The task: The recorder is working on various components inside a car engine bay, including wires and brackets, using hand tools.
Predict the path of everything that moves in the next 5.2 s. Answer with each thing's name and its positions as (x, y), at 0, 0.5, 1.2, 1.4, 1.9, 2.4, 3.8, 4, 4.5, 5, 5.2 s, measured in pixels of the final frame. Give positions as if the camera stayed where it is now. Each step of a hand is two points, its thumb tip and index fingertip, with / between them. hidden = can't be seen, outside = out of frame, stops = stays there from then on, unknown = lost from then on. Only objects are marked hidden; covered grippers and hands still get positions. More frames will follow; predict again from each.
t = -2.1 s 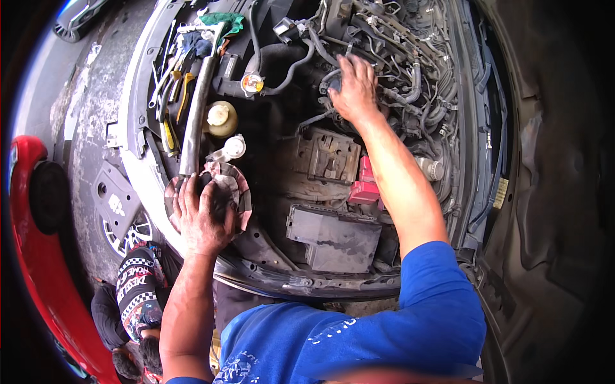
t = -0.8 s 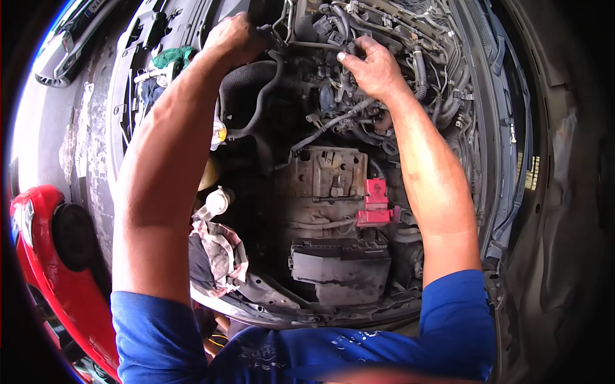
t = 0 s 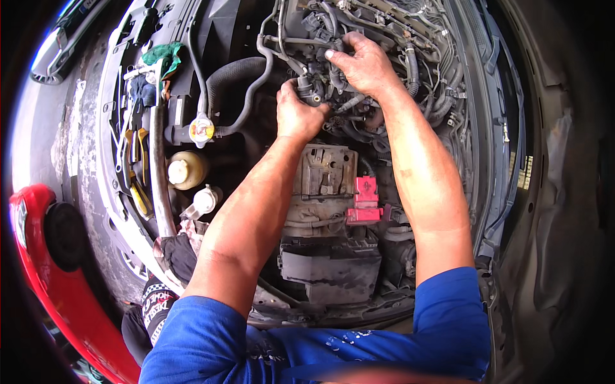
grey engine valve with metal bracket: (309, 89) (308, 90) (310, 89) (310, 88) (312, 87) (323, 94) (325, 95) (326, 95) (326, 93) (326, 88) (323, 87)
grey corrugated wiring harness: (338, 46) (325, 49) (288, 55) (300, 73) (351, 85) stops
left hand: (326, 107)/(295, 82) (325, 107)/(301, 86) (332, 101)/(309, 80) (325, 97)/(317, 75) (315, 90)/(303, 83) (315, 97)/(312, 89) (307, 87)/(311, 89) (307, 84)/(307, 91) (313, 81)/(304, 84) (308, 77)/(309, 79) (316, 79)/(310, 82)
right hand: (326, 54)/(336, 46) (320, 56)/(333, 44) (298, 69)/(304, 56) (305, 81)/(310, 63) (505, 155)/(507, 151) (504, 151)/(505, 150) (341, 104)/(350, 86) (445, 136)/(461, 127) (491, 173)/(506, 172) stops

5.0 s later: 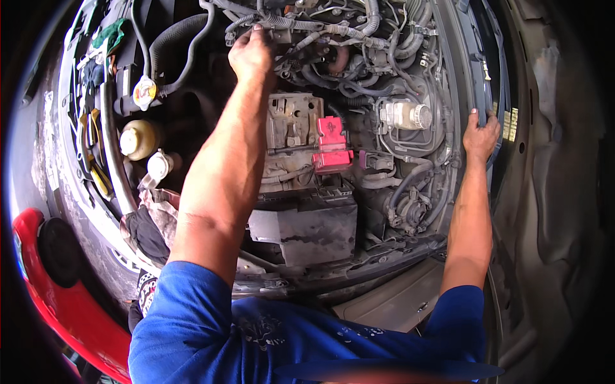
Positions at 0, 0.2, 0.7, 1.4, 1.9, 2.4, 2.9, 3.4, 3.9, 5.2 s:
left hand: (257, 25)/(260, 28) (266, 25)/(263, 31) (266, 27)/(263, 28) (263, 27)/(260, 30) (266, 24)/(265, 27) (267, 23)/(265, 23) (259, 29)/(259, 30) (263, 30)/(263, 27) (264, 32)/(258, 30) (254, 42)/(247, 41)
right hand: (474, 110)/(489, 110) (473, 110)/(489, 110) (472, 110)/(488, 109) (472, 109)/(488, 109) (472, 110)/(488, 109) (471, 109)/(488, 109) (468, 110)/(487, 107) (467, 102)/(485, 97) stops

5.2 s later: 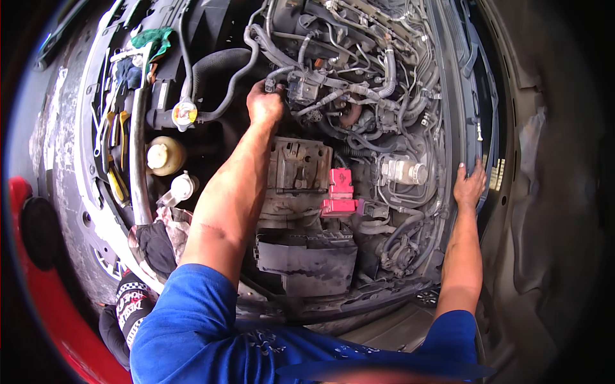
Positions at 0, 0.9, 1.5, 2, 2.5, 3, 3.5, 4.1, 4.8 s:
grey engine valve with metal bracket: (304, 90) (283, 85) (288, 84) (294, 88) stops

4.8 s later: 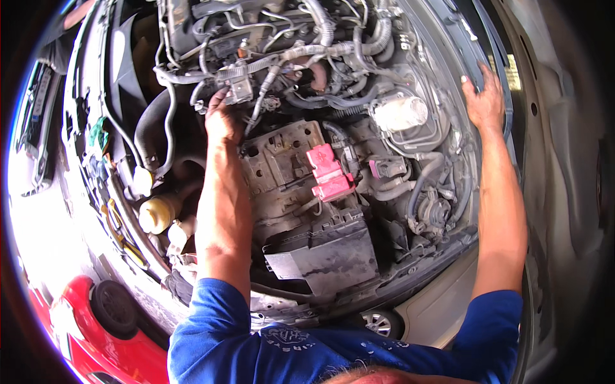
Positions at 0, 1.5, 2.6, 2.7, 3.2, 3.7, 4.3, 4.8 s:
grey engine valve with metal bracket: (238, 89) (249, 76) (228, 99) (228, 99) (228, 99) hidden hidden hidden
ratchet wrench with dark grip: hidden (103, 158) (103, 158) (103, 158) (103, 158) (117, 132) (124, 127) (107, 132)
long steel pipe: (135, 230) (135, 230) (135, 230) (135, 230) (151, 248) (126, 205) (159, 204) (151, 220)
socket extension bar: hidden (90, 157) (90, 157) (90, 157) (90, 157) (100, 143) (104, 139) (91, 145)
left hand: (228, 92)/(229, 87) (242, 71)/(244, 70) (130, 255)/(125, 248) (117, 244)/(113, 236) (128, 196)/(124, 188) (145, 203)/(139, 189) (121, 234)/(113, 221) (118, 222)/(114, 206)
right hand: (465, 78)/(481, 61) (473, 72)/(487, 59) (467, 63)/(480, 51) (457, 64)/(470, 47) (198, 243)/(186, 215) (120, 143)/(129, 128) (121, 134)/(130, 122) (106, 139)/(113, 118)

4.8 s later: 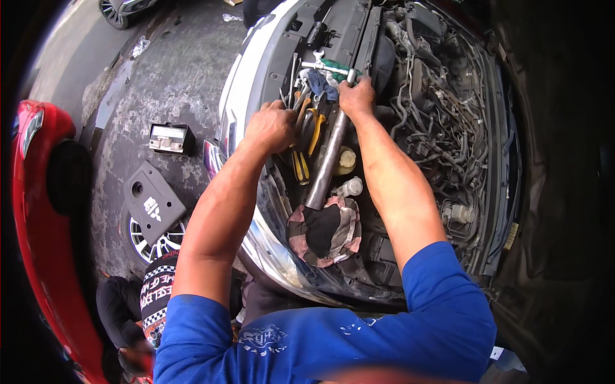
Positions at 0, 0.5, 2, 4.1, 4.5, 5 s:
ratchet wrench with dark grip: (350, 82) (355, 82) (386, 56) (408, 195) (394, 177) (405, 178)
long steel pipe: (328, 158) (330, 157) (337, 134) (330, 154) stops
socket extension bar: (325, 67) (341, 55) (386, 11) (406, 166) hidden hidden
left hand: (291, 130)/(295, 116) (294, 134)/(306, 106) (346, 182)/(334, 145) (399, 159)/(404, 165) (390, 151)/(395, 148) (393, 160)/(397, 150)
right hand: (343, 82)/(357, 80) (352, 78)/(355, 79) (386, 34)/(387, 33) (409, 176)/(407, 175) (397, 157)/(397, 151) (403, 159)/(407, 153)

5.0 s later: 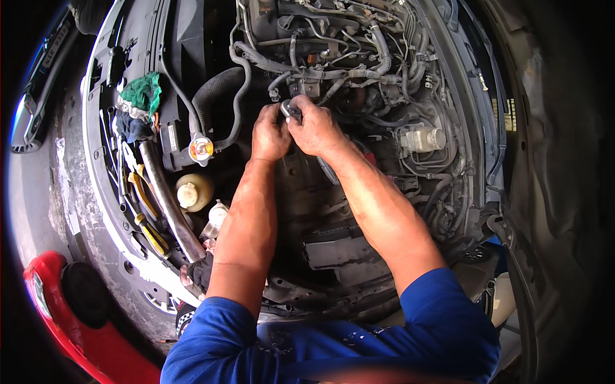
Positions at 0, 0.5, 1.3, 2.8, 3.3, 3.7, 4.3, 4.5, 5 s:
ratchet wrench with dark grip: (309, 139) (351, 215) (363, 243) stops
left hand: (286, 121)/(283, 105) (276, 86)/(275, 82) (270, 84)/(265, 81) (280, 80)/(273, 76) stops
right hand: (291, 117)/(294, 104) (347, 210)/(349, 195) (361, 241)/(365, 227) stops

